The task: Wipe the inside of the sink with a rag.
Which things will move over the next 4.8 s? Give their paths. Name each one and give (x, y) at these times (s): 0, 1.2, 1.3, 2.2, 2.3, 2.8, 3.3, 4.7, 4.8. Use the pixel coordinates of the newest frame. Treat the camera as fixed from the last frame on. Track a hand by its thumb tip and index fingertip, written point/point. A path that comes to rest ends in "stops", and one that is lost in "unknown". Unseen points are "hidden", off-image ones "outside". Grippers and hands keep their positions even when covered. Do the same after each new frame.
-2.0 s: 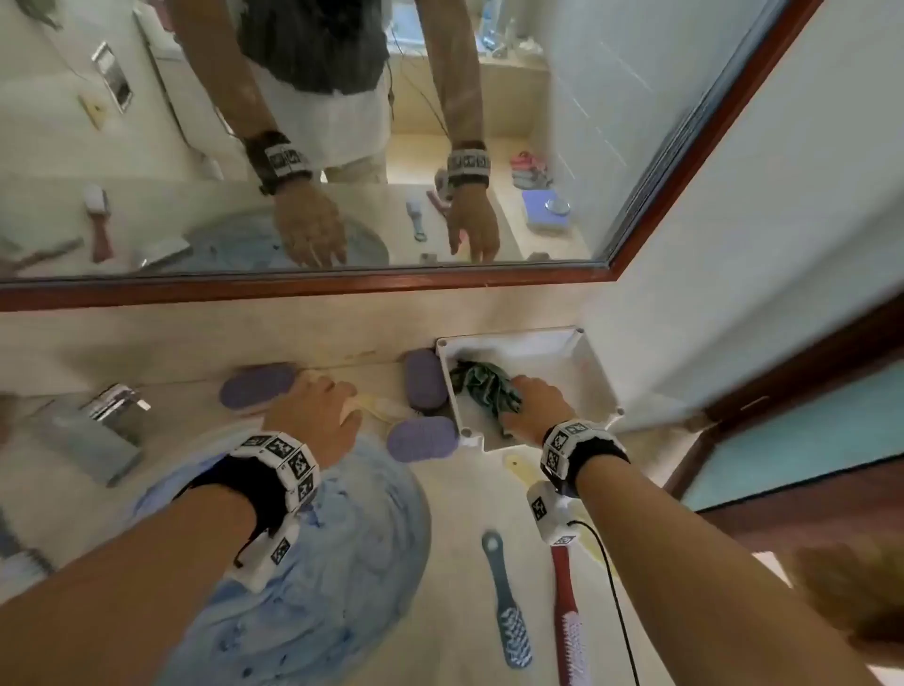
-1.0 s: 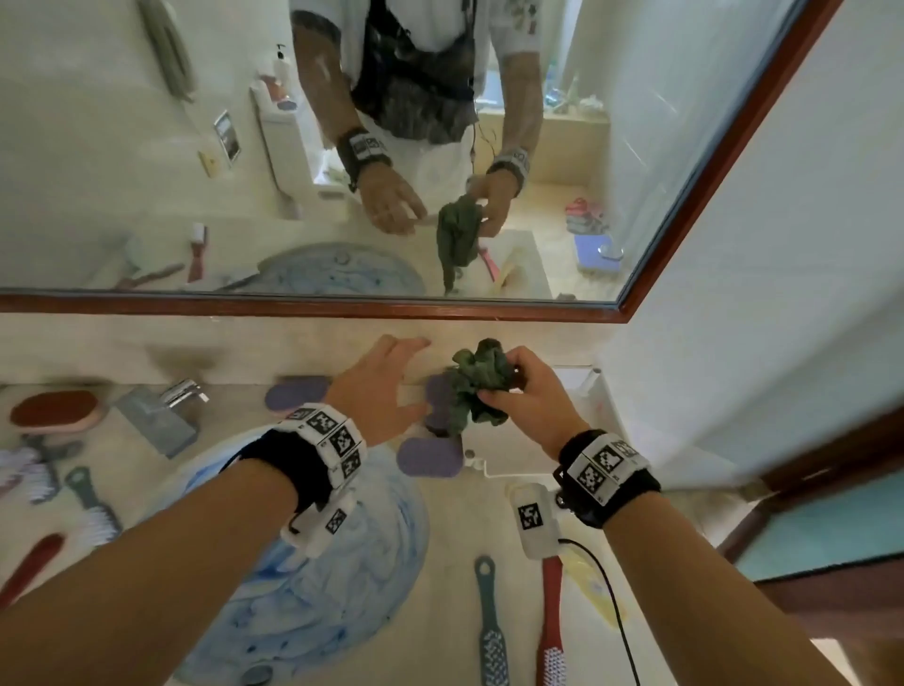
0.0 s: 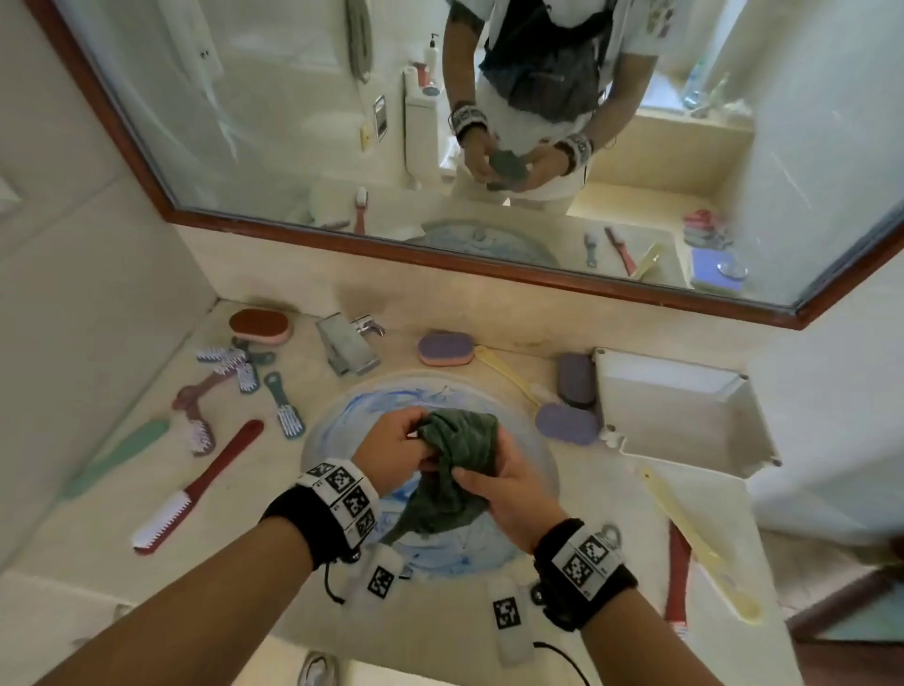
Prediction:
dark green rag: (452, 464) (350, 426) (341, 425) (328, 434) (335, 430) (316, 462) (335, 430) (320, 438) (323, 436)
left hand: (435, 448)/(448, 431) (285, 516)/(294, 429) stops
right hand: (449, 471)/(460, 428) (348, 421)/(354, 419) (342, 418)/(346, 426) (330, 437)/(333, 426) (335, 428)/(341, 418) (321, 469)/(315, 460) (341, 425)/(337, 421) (310, 447)/(310, 447) (320, 444)/(322, 446)

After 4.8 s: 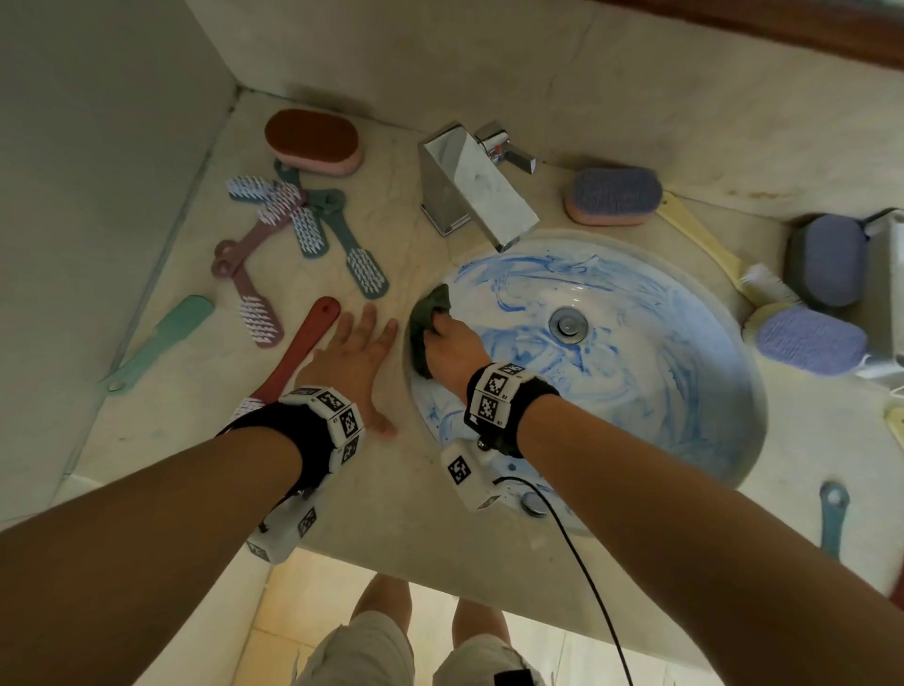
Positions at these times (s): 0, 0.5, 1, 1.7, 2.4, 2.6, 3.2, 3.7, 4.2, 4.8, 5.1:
dark green rag: (425, 324) (422, 344) (423, 336) (420, 382) (428, 411) (426, 407) (430, 420) (459, 456) (463, 463) (457, 454) (492, 479)
left hand: (392, 435)/(389, 319) (393, 435)/(390, 319) (392, 435)/(389, 319) (390, 435)/(389, 319) (390, 437)/(391, 320) (390, 437)/(391, 320) (409, 477)/(393, 361) stops
right hand: (424, 338)/(423, 335) (435, 349)/(426, 347) (436, 338)/(423, 328) (433, 376)/(416, 365) (447, 406)/(424, 397) (445, 404)/(425, 399) (447, 414)/(427, 404) (474, 454)/(472, 455) (482, 463)/(471, 458) (475, 459)/(464, 454) (523, 490)/(523, 499)

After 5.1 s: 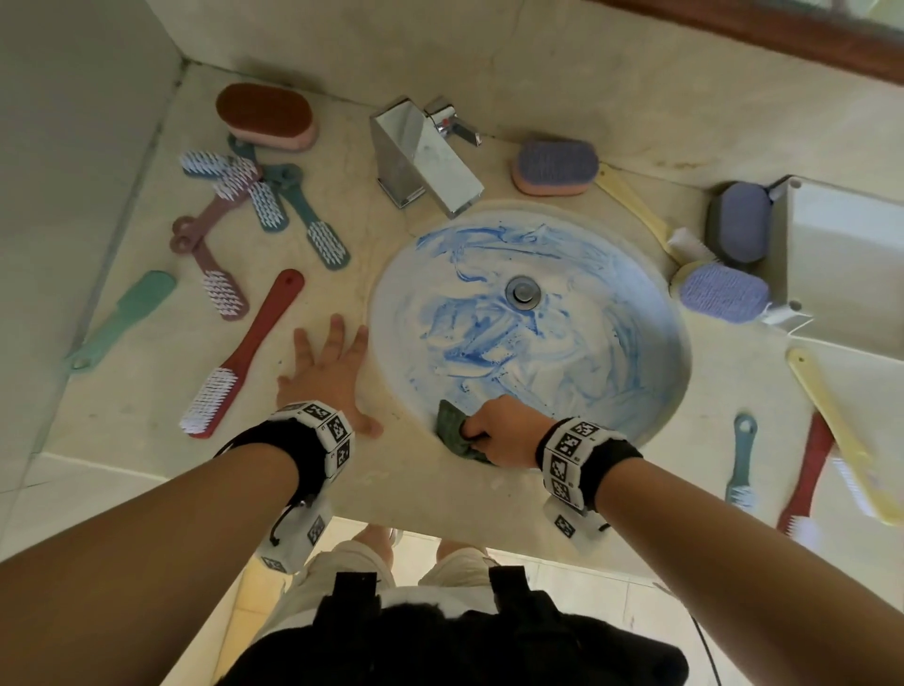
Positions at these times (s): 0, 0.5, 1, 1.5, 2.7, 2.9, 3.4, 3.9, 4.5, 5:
dark green rag: (455, 430) (435, 421) (470, 438) (441, 415) (473, 436) (486, 427) (478, 432) (479, 432) (501, 444) (489, 418)
right hand: (482, 437)/(482, 446) (468, 433)/(457, 440) (513, 445)/(511, 450) (478, 416)/(468, 422) (497, 446)/(490, 448) (510, 430)/(499, 433) (503, 437)/(483, 436) (497, 433)/(496, 435) (517, 454)/(527, 457) (505, 432)/(487, 422)

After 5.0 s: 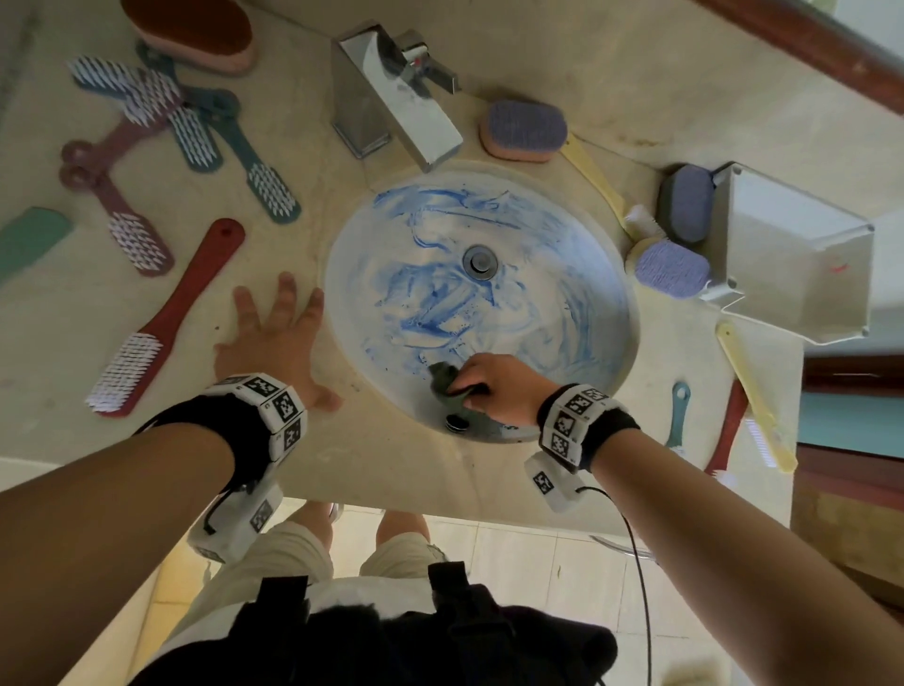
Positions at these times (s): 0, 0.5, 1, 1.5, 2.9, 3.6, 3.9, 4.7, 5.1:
dark green rag: (452, 389) (452, 409) (467, 402) (466, 413) (532, 390) (498, 423) (532, 413) (472, 427) (513, 405)
left hand: (340, 405)/(317, 290) (338, 405)/(316, 291) (338, 403)/(315, 291) (338, 404)/(316, 290) (376, 421)/(311, 332) (385, 444)/(311, 343) stops
right hand: (469, 403)/(450, 393) (469, 429)/(454, 430) (489, 413)/(473, 417) (491, 431)/(480, 436) (549, 396)/(530, 385) (522, 425)/(501, 425) (555, 410)/(534, 418) (490, 430)/(471, 431) (534, 403)/(517, 410)

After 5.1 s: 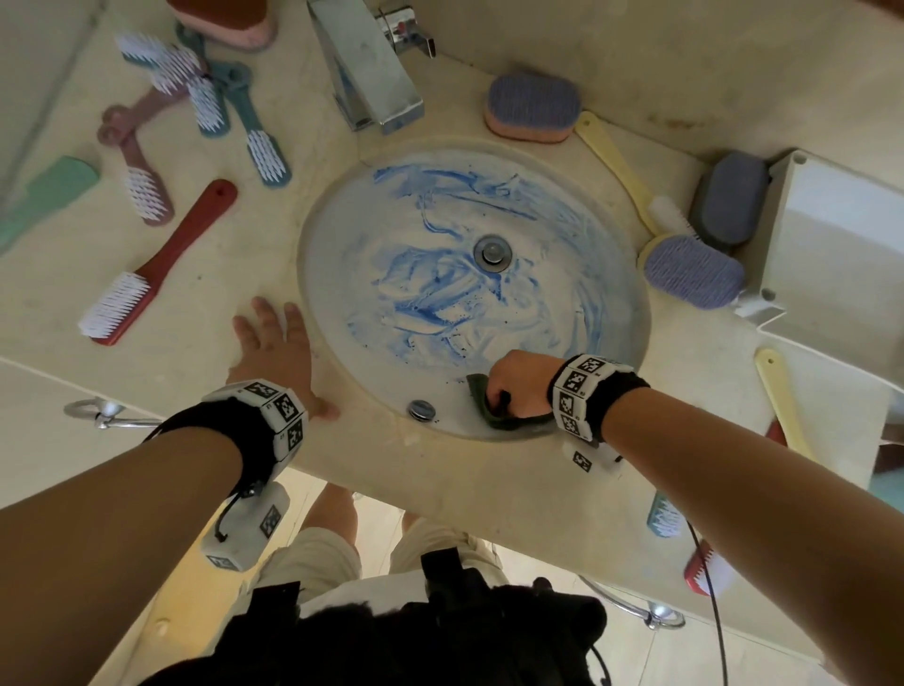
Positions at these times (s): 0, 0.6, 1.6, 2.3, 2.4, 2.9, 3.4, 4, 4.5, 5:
dark green rag: (489, 403) (451, 409) (490, 414) (502, 411) (526, 408) (475, 415) (564, 391) (542, 407) (542, 406) (564, 393)
left hand: (336, 415)/(284, 304) (337, 416)/(285, 304) (336, 417)/(286, 298) (338, 416)/(288, 299) (337, 416)/(286, 300) (349, 407)/(283, 298) (348, 400)/(285, 297) stops
right hand: (510, 405)/(494, 410) (468, 413)/(474, 419) (513, 420)/(514, 424) (528, 424)/(520, 424) (547, 415)/(545, 417) (497, 424)/(484, 427) (582, 384)/(592, 390) (567, 402)/(574, 408) (567, 402)/(563, 408) (580, 381)/(593, 385)

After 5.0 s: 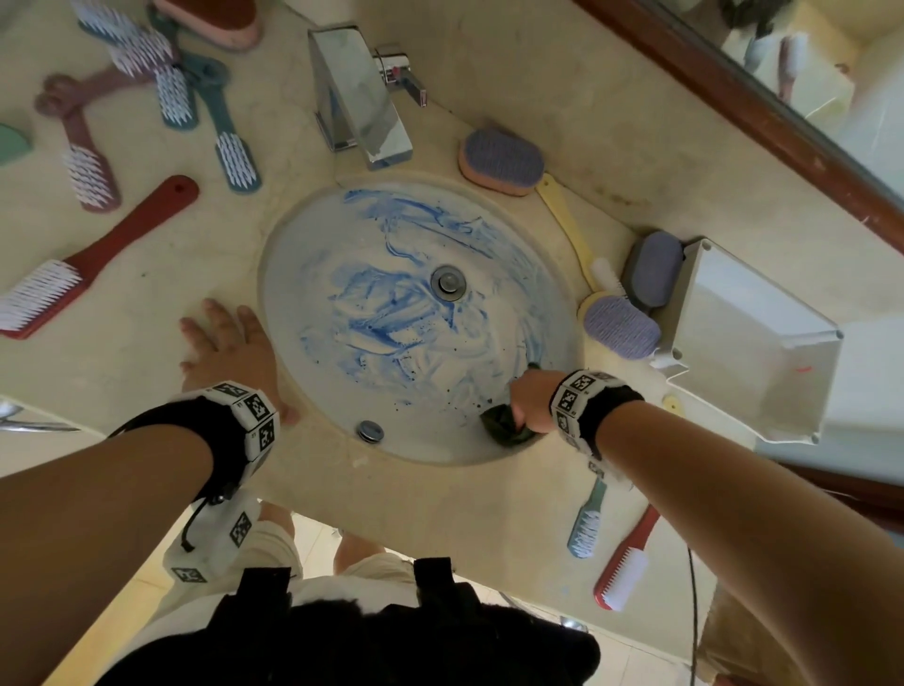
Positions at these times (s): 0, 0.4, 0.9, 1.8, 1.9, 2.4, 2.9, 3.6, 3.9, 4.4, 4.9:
dark green rag: (506, 423) (526, 398) (442, 440) (410, 435) (413, 434) (483, 408) (382, 418) (368, 405) (381, 409) (410, 411) (347, 379)
right hand: (520, 413)/(531, 417) (542, 385)/(547, 386) (467, 442)/(456, 447) (441, 435)/(414, 440) (442, 434)/(422, 439) (495, 411)/(507, 414) (413, 420)/(393, 426) (405, 409)/(373, 410) (420, 416)/(389, 417) (443, 417)/(414, 418) (378, 393)/(356, 389)

